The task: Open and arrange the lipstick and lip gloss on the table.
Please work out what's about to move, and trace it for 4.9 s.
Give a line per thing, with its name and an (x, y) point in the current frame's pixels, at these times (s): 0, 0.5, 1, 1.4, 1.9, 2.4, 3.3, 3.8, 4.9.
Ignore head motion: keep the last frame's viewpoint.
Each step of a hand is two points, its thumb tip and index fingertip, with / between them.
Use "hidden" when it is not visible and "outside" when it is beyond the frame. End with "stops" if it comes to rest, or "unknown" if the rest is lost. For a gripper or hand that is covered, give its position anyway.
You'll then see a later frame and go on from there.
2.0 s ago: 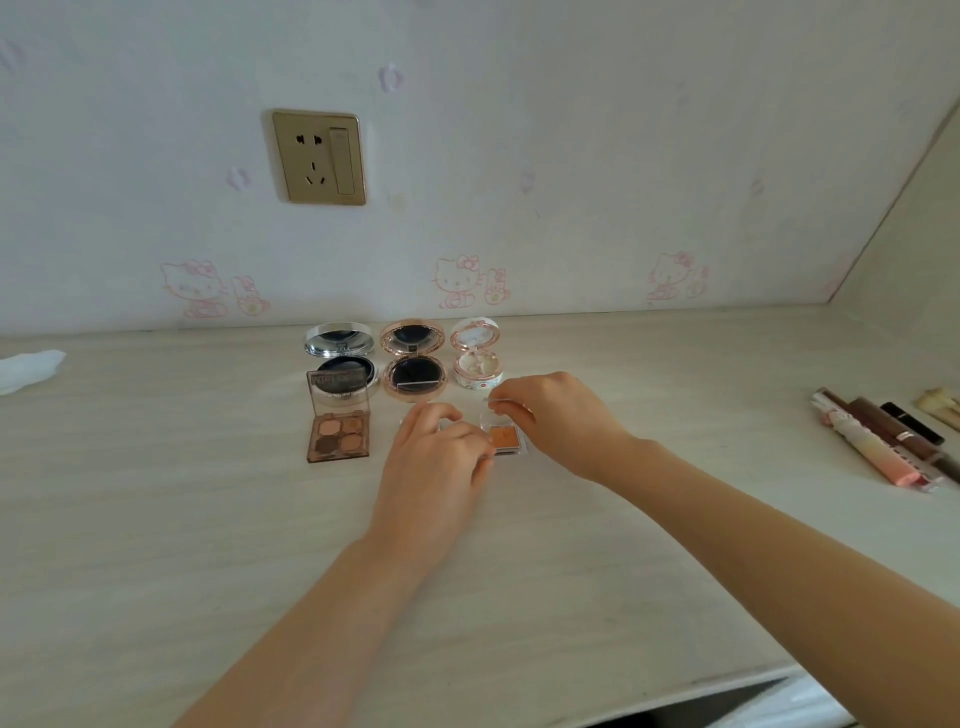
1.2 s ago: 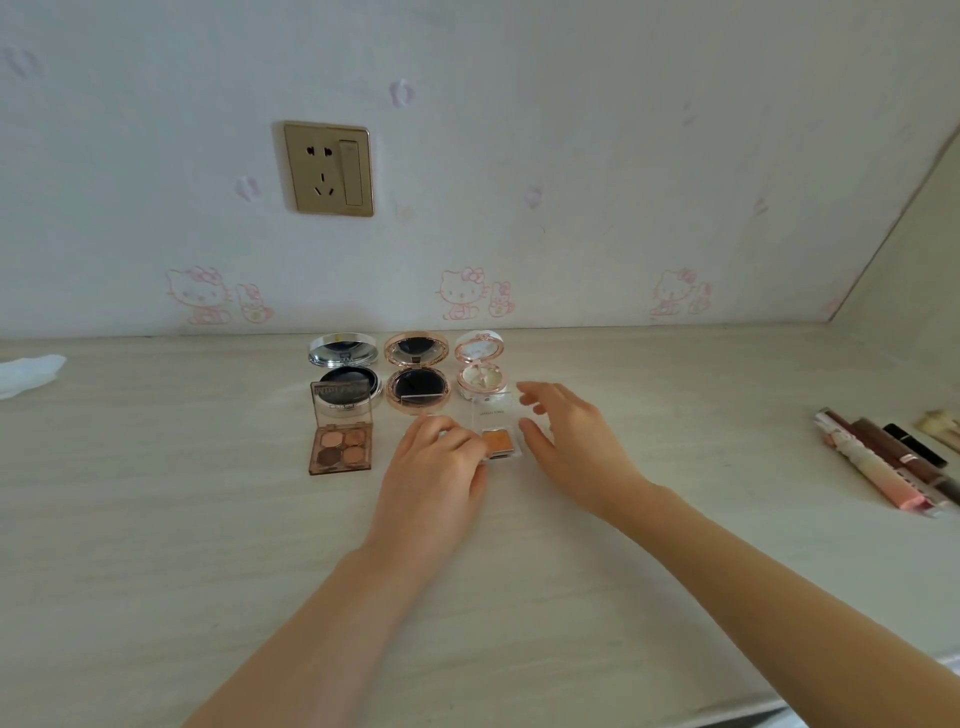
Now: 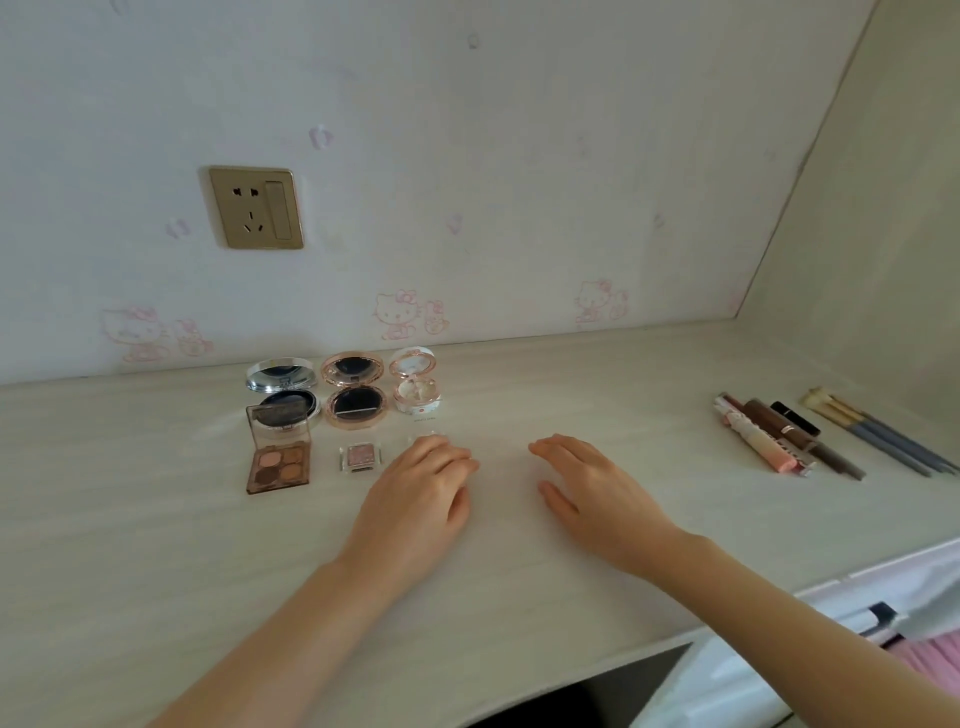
brown and rose-gold lipstick: (798, 437) (798, 437) (798, 437) (800, 440) (810, 426) (806, 409) (518, 447) (399, 515) (355, 500)
brown lipstick cap: (766, 416) (766, 416) (766, 416) (777, 421) (788, 406) (773, 379) (501, 499) (368, 465) (386, 471)
left hand: (459, 498)/(476, 475) (645, 483)/(659, 463) (745, 415)/(745, 407) (765, 400)/(737, 413) (784, 388)/(767, 390) (783, 373)/(758, 364) (510, 460)/(514, 451) (384, 468)/(385, 458) (399, 487)/(390, 500)
right hand: (543, 474)/(528, 436) (733, 489)/(719, 458) (833, 449)/(817, 425) (807, 450)/(798, 428) (827, 434)/(818, 414) (812, 425)/(803, 409) (529, 436)/(510, 426) (415, 492)/(408, 486) (396, 470)/(382, 472)

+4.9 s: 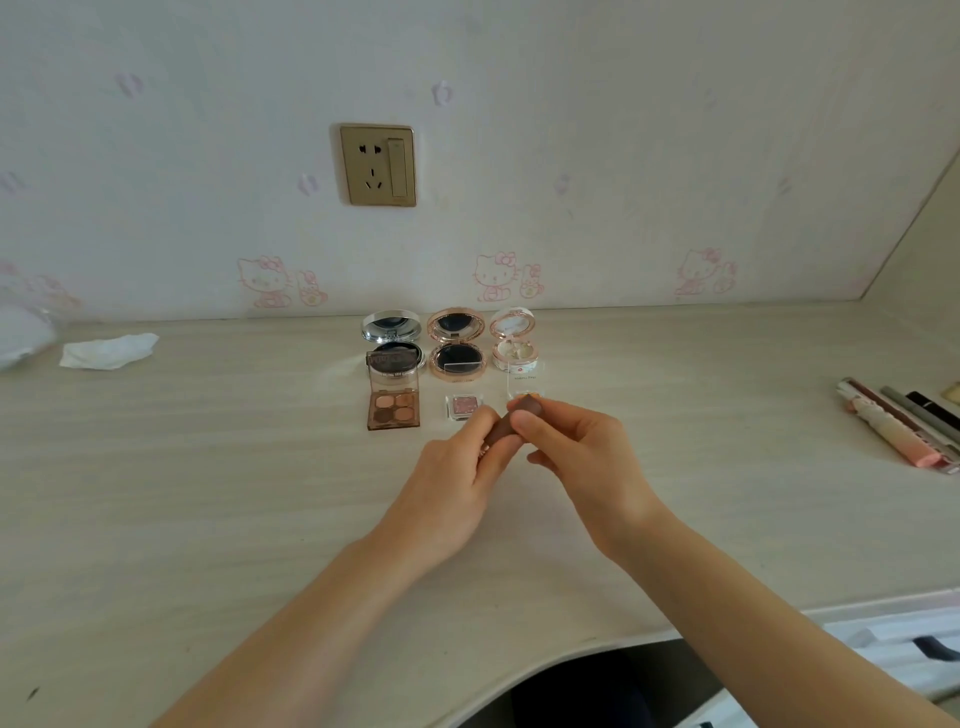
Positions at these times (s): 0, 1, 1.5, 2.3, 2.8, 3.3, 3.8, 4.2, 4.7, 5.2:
brown and rose-gold lipstick: (494, 435) (517, 412) (588, 351) (571, 340) (564, 335) stops
brown lipstick cap: (521, 413) (581, 417) (627, 368) (592, 348) (583, 339) stops
left hand: (519, 433)/(505, 445) (517, 432)/(533, 432) (605, 352)/(590, 356) (577, 343)/(564, 339) (566, 339)/(561, 335) (558, 323)/(550, 307) (636, 350)/(636, 335) (785, 393)/(785, 378) (895, 388)/(892, 378) (922, 390)/(888, 394)
right hand: (516, 417)/(503, 418) (585, 411)/(575, 392) (627, 367)/(623, 350) (593, 357)/(587, 340) (583, 351)/(579, 333) (597, 347)/(603, 326) (729, 397)/(723, 369) (907, 433)/(893, 406) outside outside

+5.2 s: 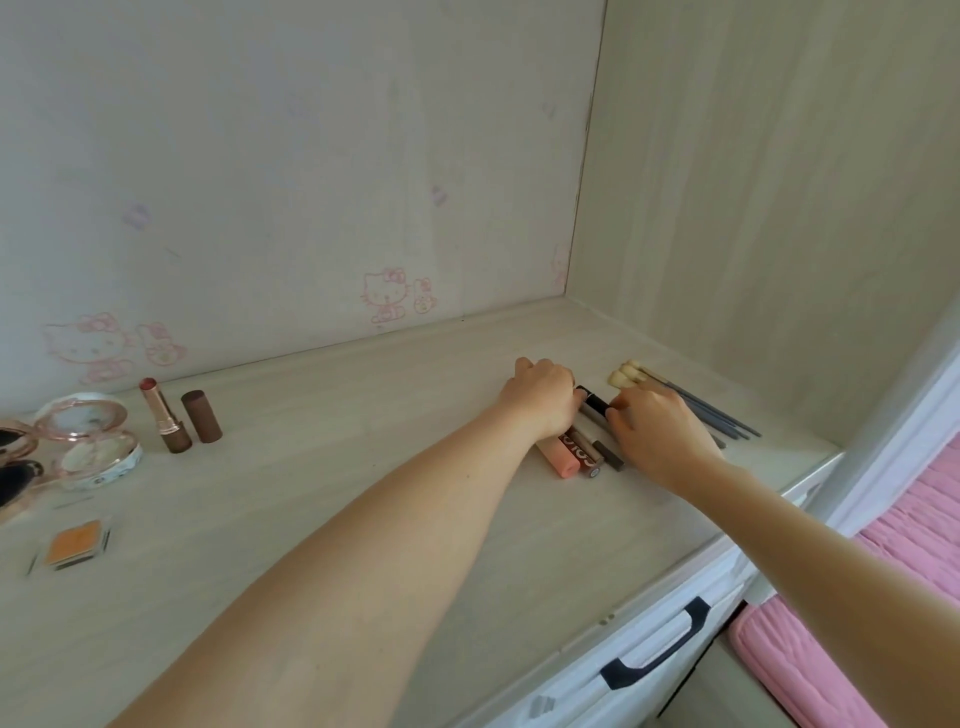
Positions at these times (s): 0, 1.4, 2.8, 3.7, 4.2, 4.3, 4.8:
black lipstick: (583, 393) (259, 473) outside outside (108, 487) (131, 474) (175, 463)
black lipstick cap: (598, 405) (279, 478) outside (31, 616) (207, 476) (212, 467) (203, 452)
left hand: (580, 385)/(565, 391) (241, 475)/(247, 474) outside outside (117, 459)/(115, 440) (141, 442)/(142, 430) (156, 447)/(167, 428)
right hand: (617, 407)/(624, 436) (325, 468)/(295, 455) outside (75, 602)/(52, 588) (210, 474)/(222, 454) (213, 469)/(225, 459) (213, 456)/(217, 439)

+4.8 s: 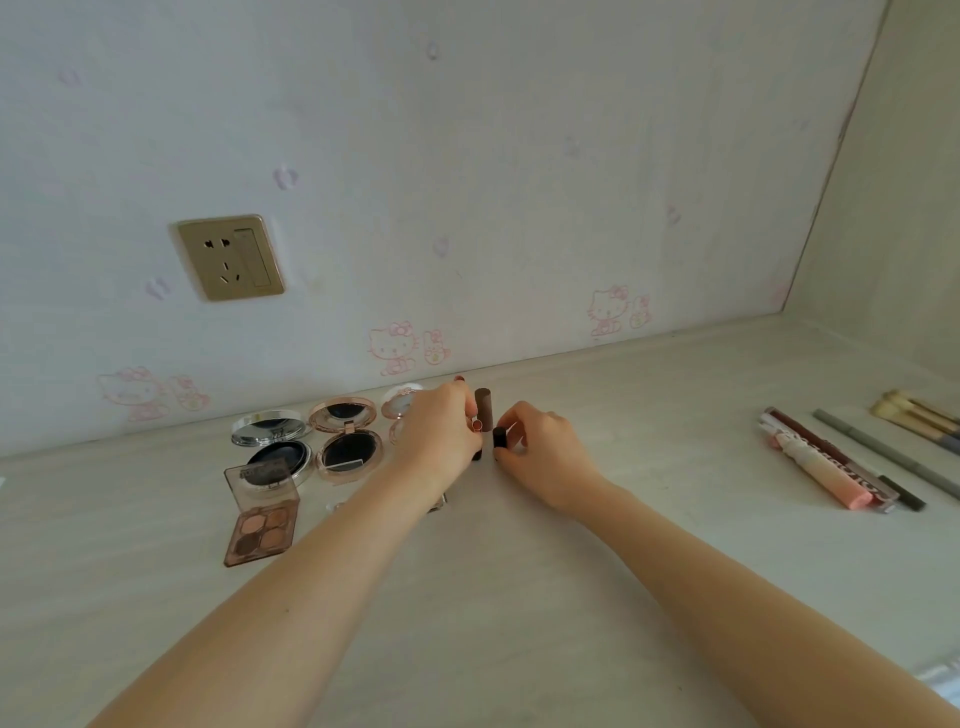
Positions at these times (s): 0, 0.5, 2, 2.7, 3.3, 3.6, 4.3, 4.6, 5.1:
peach-pink lip gloss tube: (842, 485) (842, 485) hidden (836, 480) (807, 464) (744, 471) (486, 502) (372, 538) (325, 587)
white bunny lip gloss applicator cap: (795, 449) (795, 449) (795, 449) (792, 442) (766, 417) (710, 420) (461, 439) (374, 463) (407, 542)
left hand: (467, 432)/(474, 417) (457, 419)/(468, 407) (690, 449)/(686, 438) (786, 421)/(748, 417) (775, 408)/(740, 395) (712, 411)/(685, 396) (499, 477)/(480, 457) (382, 507)/(384, 496) (362, 592)/(357, 545)
right hand: (504, 444)/(502, 430) (504, 436)/(504, 431) (820, 489)/(804, 462) (840, 493)/(845, 467) (811, 486)/(820, 466) (742, 488)/(751, 471) (494, 515)/(506, 521) (408, 550)/(415, 544) (359, 564)/(379, 557)

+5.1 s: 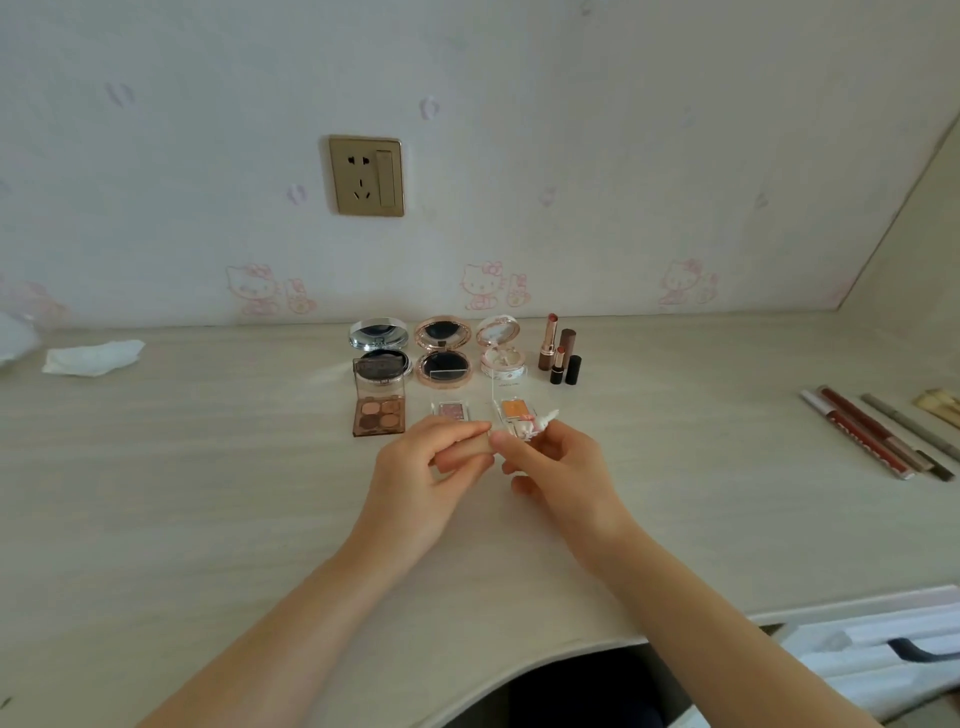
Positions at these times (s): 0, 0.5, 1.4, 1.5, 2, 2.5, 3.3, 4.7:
peach-pink lip gloss tube: (465, 449) (467, 461) (464, 458) (463, 459) (462, 454) (495, 461) (599, 468) (573, 456)
white bunny lip gloss applicator cap: (528, 428) (529, 449) (530, 454) (521, 458) (537, 451) (570, 414) (589, 392) (554, 402)
left hand: (490, 460)/(489, 423) (488, 465)/(486, 447) (486, 465)/(482, 445) (485, 466)/(480, 446) (481, 459)/(478, 441) (503, 479)/(505, 444) (608, 488)/(619, 458) (596, 465)/(591, 433)
right hand: (492, 436)/(499, 439) (508, 470)/(505, 446) (511, 462)/(510, 431) (522, 442)/(513, 444) (523, 447)/(521, 440) (561, 418)/(560, 408) (579, 394)/(578, 391) (594, 396)/(587, 390)

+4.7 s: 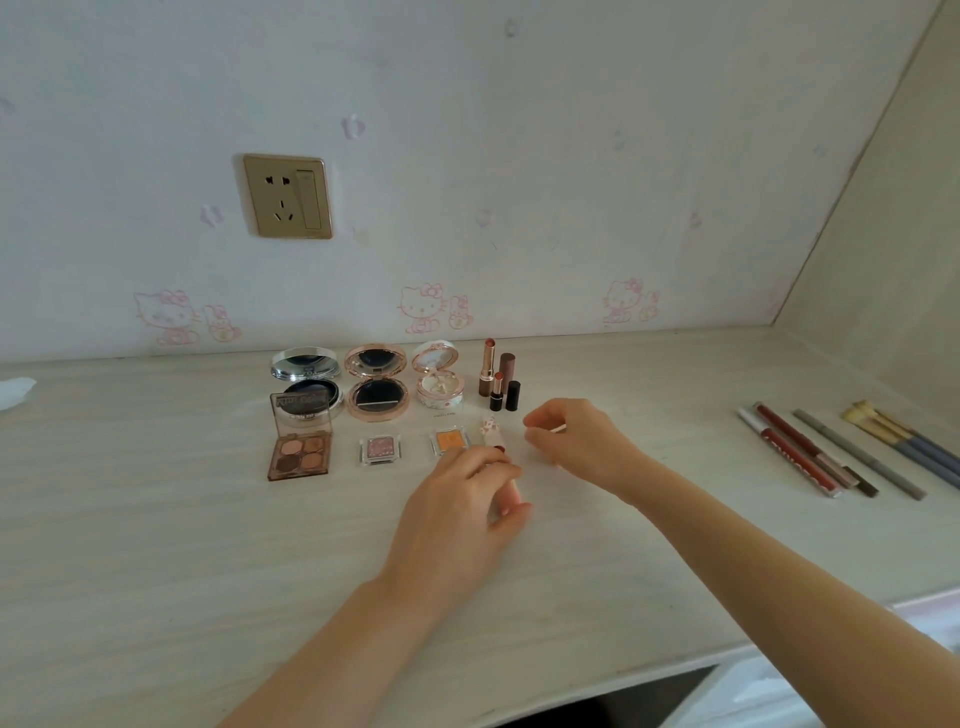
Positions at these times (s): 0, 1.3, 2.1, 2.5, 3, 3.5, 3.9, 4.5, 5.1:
red lettered lip gloss with silver cap: (789, 452) (801, 453) (760, 460) (680, 455) (526, 424) (400, 435) (387, 500) (387, 524) (387, 522)
left hand: (528, 503)/(523, 468) (765, 423)/(737, 393) (703, 425)/(693, 411) (640, 402)/(629, 394) (534, 425)/(542, 424) (415, 438)/(430, 437) (384, 511)/(407, 484) (381, 535)/(388, 513) (381, 534)/(379, 509)
right hand: (530, 426)/(525, 419) (840, 484)/(834, 465) (810, 496)/(792, 471) (707, 507)/(704, 479) (556, 499)/(561, 486) (438, 500)/(448, 505) (438, 468)/(436, 479) (442, 517)/(430, 510) (442, 519)/(432, 504)

